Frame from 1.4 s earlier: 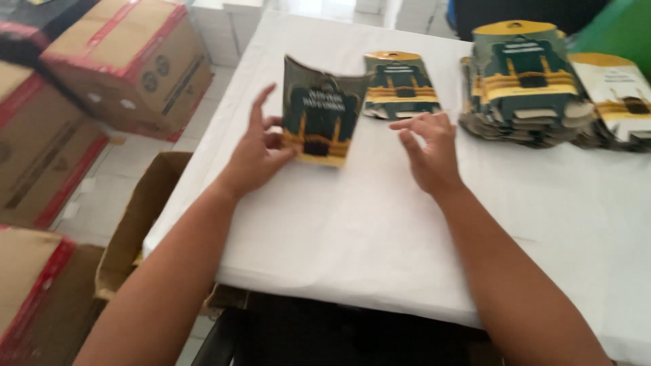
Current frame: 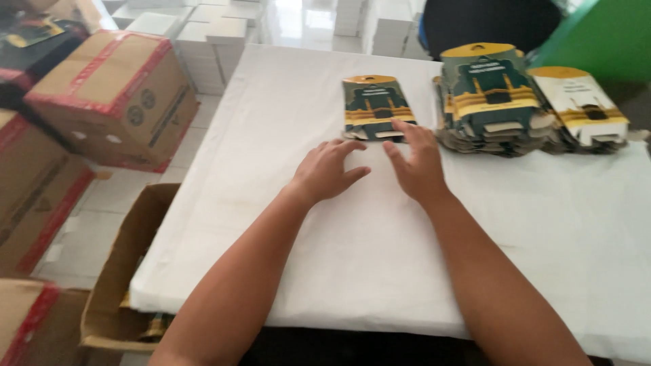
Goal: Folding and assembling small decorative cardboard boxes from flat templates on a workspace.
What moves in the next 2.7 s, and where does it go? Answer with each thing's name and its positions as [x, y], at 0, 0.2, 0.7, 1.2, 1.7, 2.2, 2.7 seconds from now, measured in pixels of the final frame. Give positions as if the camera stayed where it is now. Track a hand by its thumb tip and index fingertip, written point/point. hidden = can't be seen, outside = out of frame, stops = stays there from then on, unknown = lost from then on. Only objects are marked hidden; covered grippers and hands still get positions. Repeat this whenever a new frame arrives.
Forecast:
green and gold box template: [376, 107] [376, 107] [382, 105] [364, 114] [354, 131] [363, 133] [380, 135]
left hand: [365, 170]/[366, 149] [359, 178]/[364, 158] [358, 176]/[363, 156] [323, 131]/[348, 130] [336, 117]/[337, 119] [383, 191]/[345, 95] [386, 177]/[346, 96]
right hand: [385, 143]/[392, 120] [368, 143]/[389, 117] [351, 119]/[378, 115] [408, 99]/[411, 101] [425, 118]/[407, 110] [379, 185]/[358, 125] [403, 153]/[398, 136]

